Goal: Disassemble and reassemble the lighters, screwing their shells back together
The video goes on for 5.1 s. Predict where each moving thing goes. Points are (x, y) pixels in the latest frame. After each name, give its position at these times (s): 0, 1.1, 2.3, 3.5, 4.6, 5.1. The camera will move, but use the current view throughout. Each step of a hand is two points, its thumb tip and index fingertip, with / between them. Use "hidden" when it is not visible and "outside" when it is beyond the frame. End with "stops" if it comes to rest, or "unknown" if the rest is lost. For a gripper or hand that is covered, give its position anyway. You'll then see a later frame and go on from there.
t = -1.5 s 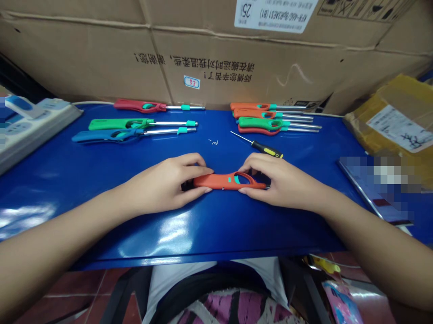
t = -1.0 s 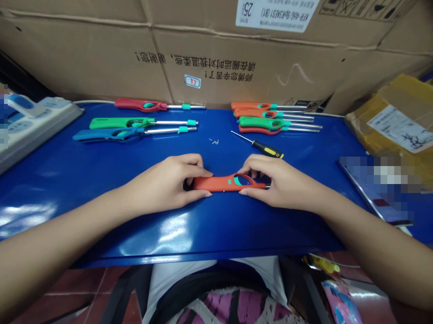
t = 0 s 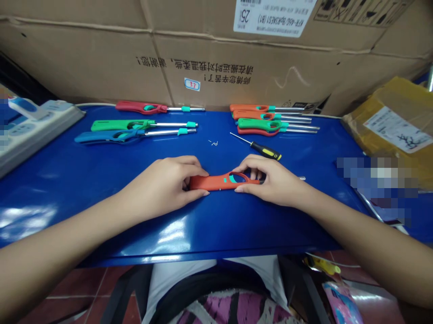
orange lighter shell half: (219, 182) (221, 174) (219, 178) (208, 159) stops
left hand: (204, 192)/(207, 184) (212, 182)/(207, 178) (210, 188)/(210, 177) (203, 166)/(199, 157) (215, 196)/(231, 186) (215, 197)/(231, 187)
right hand: (235, 191)/(235, 177) (239, 183)/(232, 176) (242, 181)/(243, 182) (243, 182)/(241, 172) (247, 183)/(245, 184) (245, 188)/(239, 190)

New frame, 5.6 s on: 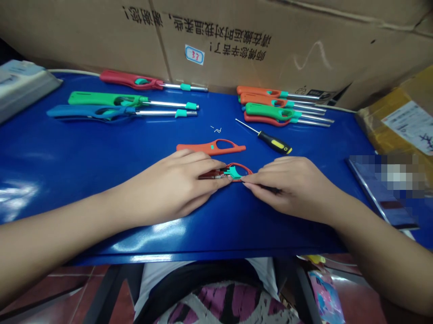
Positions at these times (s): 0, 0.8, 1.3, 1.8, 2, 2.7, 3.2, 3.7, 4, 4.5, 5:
orange lighter shell half: (210, 148) (210, 148) (210, 148) (210, 148) (210, 148) (210, 149) (203, 146) (221, 153) (225, 169) (220, 171) (219, 173)
left hand: (217, 193)/(236, 183) (216, 191)/(236, 182) (216, 192)/(235, 184) (216, 191)/(236, 184) (215, 191)/(235, 184) (203, 151)/(201, 138) (191, 157)/(193, 146) (211, 157)/(211, 151) (215, 164)/(220, 162) (210, 182)/(215, 169) (208, 183)/(207, 172)
right hand: (250, 185)/(243, 189) (250, 180)/(255, 199) (259, 181)/(256, 189) (258, 178)/(255, 178) (256, 179)/(254, 179) (260, 162)/(254, 162) (257, 162)/(251, 160) (251, 167)/(245, 139) (243, 182)/(237, 161) (238, 182)/(233, 165) (238, 181)/(232, 165)

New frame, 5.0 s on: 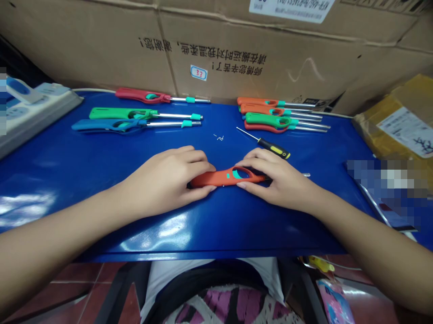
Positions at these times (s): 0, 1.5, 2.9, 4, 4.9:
orange utility lighter: (227, 179) (229, 179) (230, 170) stops
orange lighter shell half: (223, 177) (223, 178) (227, 167) (227, 167) (224, 169)
left hand: (212, 187)/(211, 176) (216, 190)/(214, 179) (217, 179)/(218, 178) (225, 177)/(230, 165) (219, 177)/(224, 169)
right hand: (240, 184)/(234, 170) (240, 184)/(233, 169) (249, 174)/(246, 168) (249, 180)/(237, 170) (252, 178)/(244, 174)

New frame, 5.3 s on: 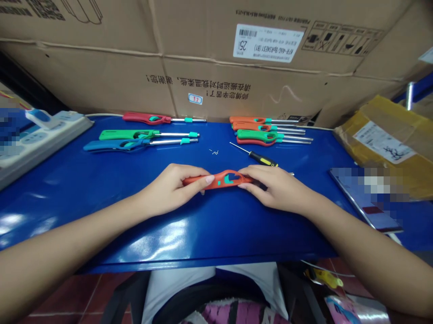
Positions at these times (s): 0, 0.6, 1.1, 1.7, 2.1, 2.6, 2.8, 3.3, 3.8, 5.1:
orange utility lighter: (222, 180) (231, 189) (229, 188) (236, 190) (246, 195) stops
black and yellow screwdriver: (256, 156) (257, 158) (251, 161) (248, 164) (256, 155) (255, 159) (254, 163) (253, 164) (255, 161) (251, 167)
small silver screw: hidden hidden hidden hidden (222, 152) (211, 169) (209, 175) (212, 175) (210, 170) (209, 186)
left hand: (215, 181)/(213, 188) (210, 197)/(218, 182) (208, 197)/(214, 187) (210, 199)/(222, 187) (222, 209)/(232, 192) (212, 172)/(213, 166) (213, 178)/(217, 171) (215, 180)/(217, 175) (211, 172)/(213, 169) (214, 189)/(220, 182)
right hand: (241, 186)/(235, 180) (259, 161)/(261, 147) (257, 167)/(255, 168) (253, 169)/(251, 169) (264, 156)/(261, 155) (272, 152)/(266, 152) (269, 155)/(263, 156) (268, 155)/(261, 156) (271, 150)/(264, 152) (264, 153)/(259, 159)

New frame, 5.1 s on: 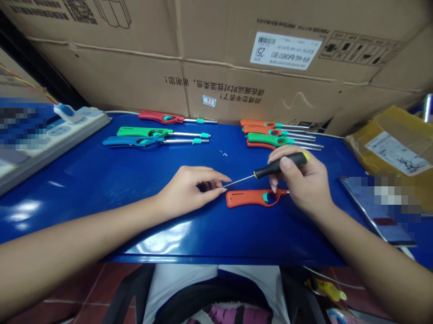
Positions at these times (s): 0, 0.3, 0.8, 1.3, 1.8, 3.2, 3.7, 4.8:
black and yellow screwdriver: (267, 170) (263, 164) (266, 179) (268, 178) (275, 178) (250, 176) (258, 176) (266, 176)
small silver screw: (223, 186) (223, 190) (230, 202) (229, 200) (231, 198) hidden hidden hidden
left hand: (227, 189)/(233, 183) (228, 192)/(235, 182) (231, 213)/(243, 188) (233, 212)/(243, 193) (231, 200)/(238, 199) (232, 206)/(236, 201) (235, 207)/(241, 196) (236, 206)/(243, 195)
right hand: (281, 157)/(273, 163) (265, 142)/(265, 153) (273, 152)/(272, 165) (277, 151)/(272, 165) (293, 151)/(284, 164) (247, 171)/(227, 143) (249, 182)/(245, 145) (252, 180)/(245, 158)

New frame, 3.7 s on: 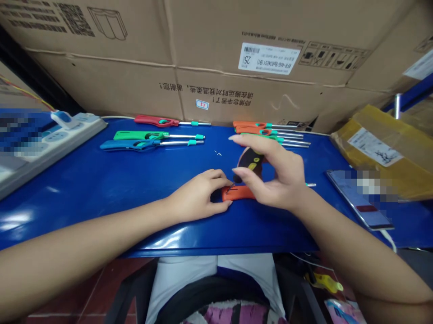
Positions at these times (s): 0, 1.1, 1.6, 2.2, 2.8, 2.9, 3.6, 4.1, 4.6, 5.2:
black and yellow screwdriver: (245, 167) (251, 167) (247, 168) (246, 162) (243, 163) (242, 163) (245, 171) (246, 170) (253, 169) (245, 168)
right hand: (238, 174)/(232, 141) (240, 172)/(231, 152) (250, 167)/(235, 143) (246, 161)/(238, 145) (246, 163)/(235, 142) (249, 164)/(231, 143) (245, 172)/(233, 158) (252, 171)/(229, 153) (244, 172)/(234, 157) (249, 169)/(232, 149)

